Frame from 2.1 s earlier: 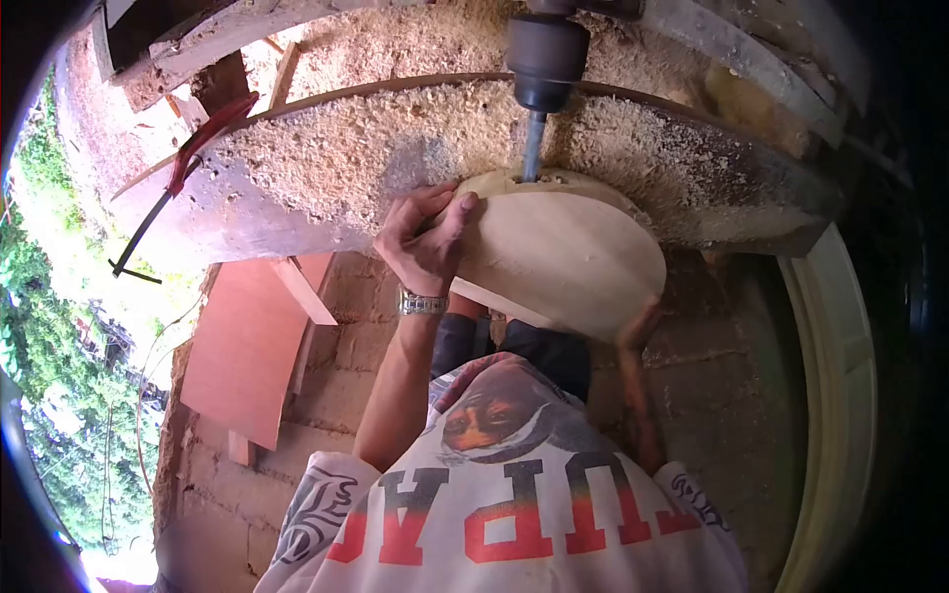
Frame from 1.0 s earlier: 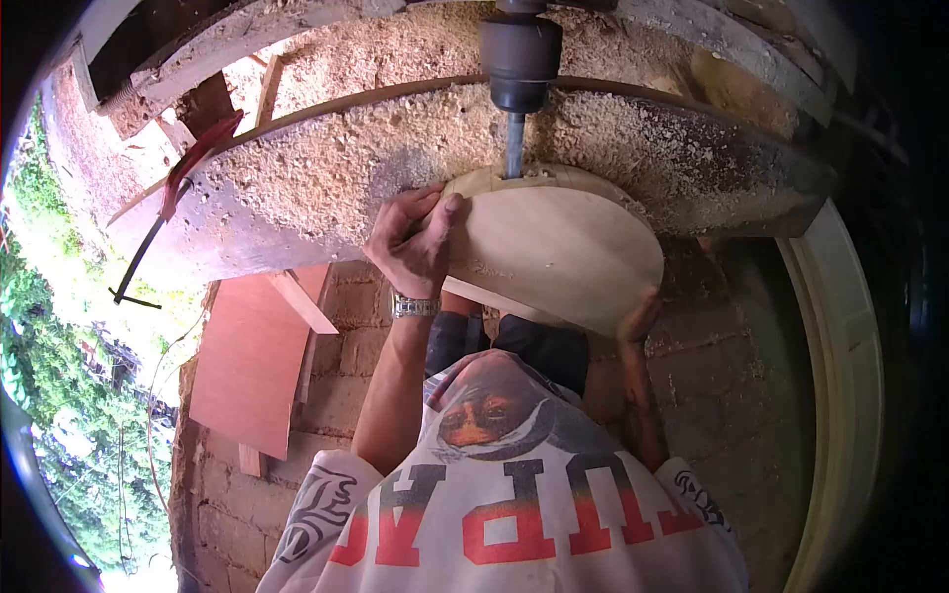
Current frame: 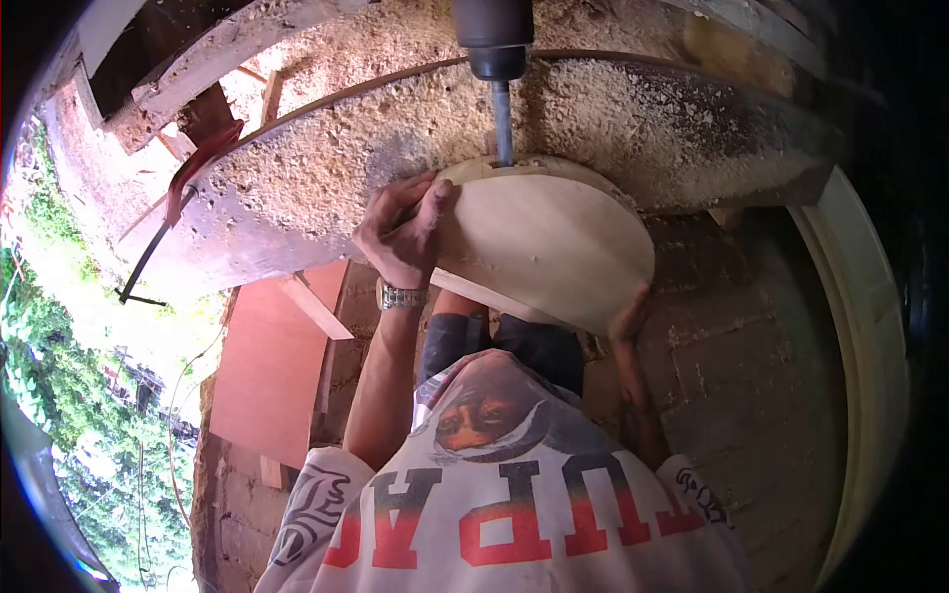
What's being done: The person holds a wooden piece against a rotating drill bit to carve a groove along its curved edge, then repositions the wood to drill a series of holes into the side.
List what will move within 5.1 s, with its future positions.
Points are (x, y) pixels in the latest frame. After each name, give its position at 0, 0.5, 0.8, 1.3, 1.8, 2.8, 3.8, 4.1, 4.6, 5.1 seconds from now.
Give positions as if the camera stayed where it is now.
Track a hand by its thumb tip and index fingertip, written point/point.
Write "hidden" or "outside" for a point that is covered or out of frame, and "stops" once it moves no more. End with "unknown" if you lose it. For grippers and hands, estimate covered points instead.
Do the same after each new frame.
half-round wooden piece: (543, 242) (538, 240) (542, 230) (556, 236) (565, 228) (560, 231) (567, 224) (569, 220) (569, 221) (577, 205)
left hand: (440, 185)/(426, 183) (444, 180)/(424, 176) (446, 156)/(427, 156) (447, 187)/(429, 182) (454, 209)/(438, 207) (438, 190)/(430, 189) (460, 226)/(442, 210) (442, 215)/(439, 219) (437, 209)/(435, 220) (431, 180)/(437, 191)
right hand: (638, 286)/(631, 272) (642, 285)/(629, 267) (649, 278)/(632, 258) (655, 273)/(640, 253) (684, 244)/(663, 235) (669, 264)/(655, 271) (692, 226)/(670, 217) (692, 223)/(683, 236) (691, 227)/(682, 239) (708, 226)/(686, 211)

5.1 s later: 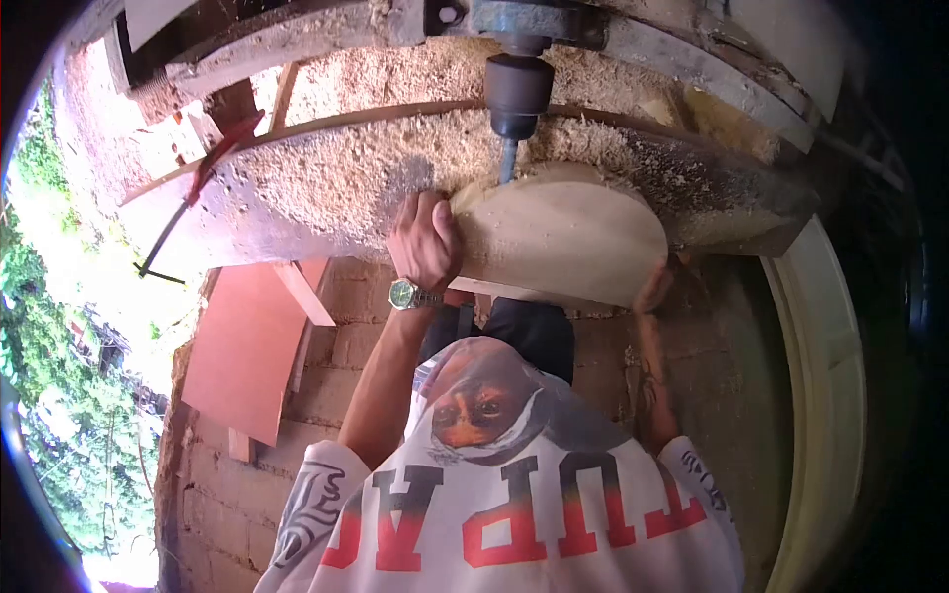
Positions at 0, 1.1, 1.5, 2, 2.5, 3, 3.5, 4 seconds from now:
left hand: (442, 206)/(443, 213) (451, 229)/(449, 203) (454, 223)/(448, 200) (457, 201)/(452, 179) (461, 179)/(452, 162) (461, 181)/(452, 162) (468, 179)/(453, 163) (453, 164)/(441, 155)
right hand: (670, 266)/(653, 250) (661, 267)/(648, 255) (660, 259)/(647, 256) (667, 247)/(660, 244) (646, 278)/(645, 262) (640, 287)/(633, 271) (632, 278)/(621, 261) (648, 266)/(633, 257)

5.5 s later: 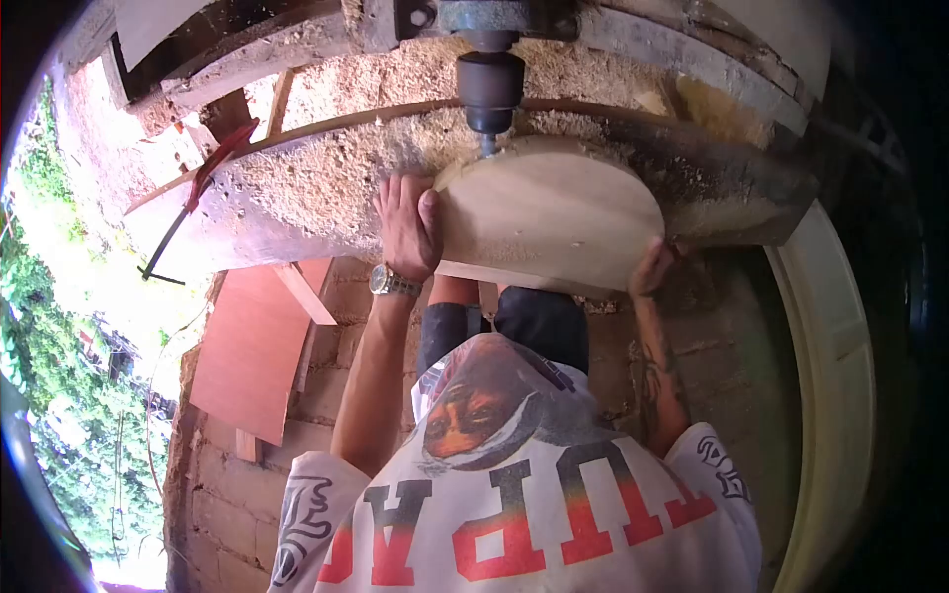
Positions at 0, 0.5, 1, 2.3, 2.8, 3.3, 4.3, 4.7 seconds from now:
half-round wooden piece: (549, 218) (533, 251) (533, 245) (522, 233) (518, 247) (535, 219) (536, 229) (544, 215)
left hand: (433, 190)/(429, 184) (426, 242)/(427, 231) (422, 237)/(422, 231) (423, 179)/(419, 170) (427, 206)/(419, 193) (423, 180)/(417, 172) (445, 175)/(432, 168) (436, 171)/(423, 161)
right hand: (657, 237)/(646, 230) (639, 265)/(630, 256) (644, 259)/(632, 247) (622, 273)/(615, 262) (610, 285)/(601, 285) (642, 251)/(630, 241) (631, 277)/(618, 265) (653, 262)/(634, 252)

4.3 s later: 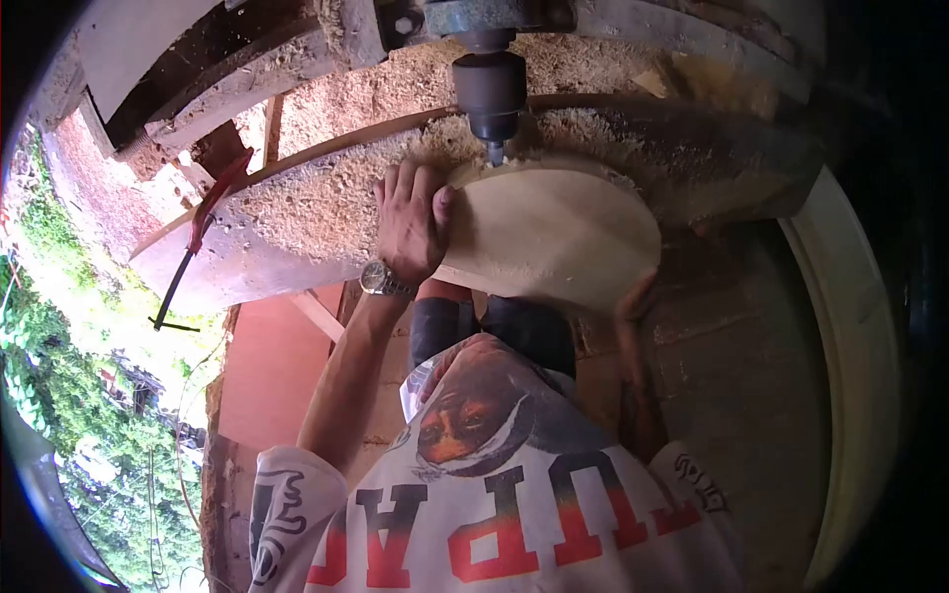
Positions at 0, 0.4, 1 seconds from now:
left hand: (449, 188)/(434, 181) (439, 184)/(424, 175) (434, 221)/(427, 212)
right hand: (649, 267)/(634, 255) (671, 250)/(650, 241) (657, 254)/(642, 257)

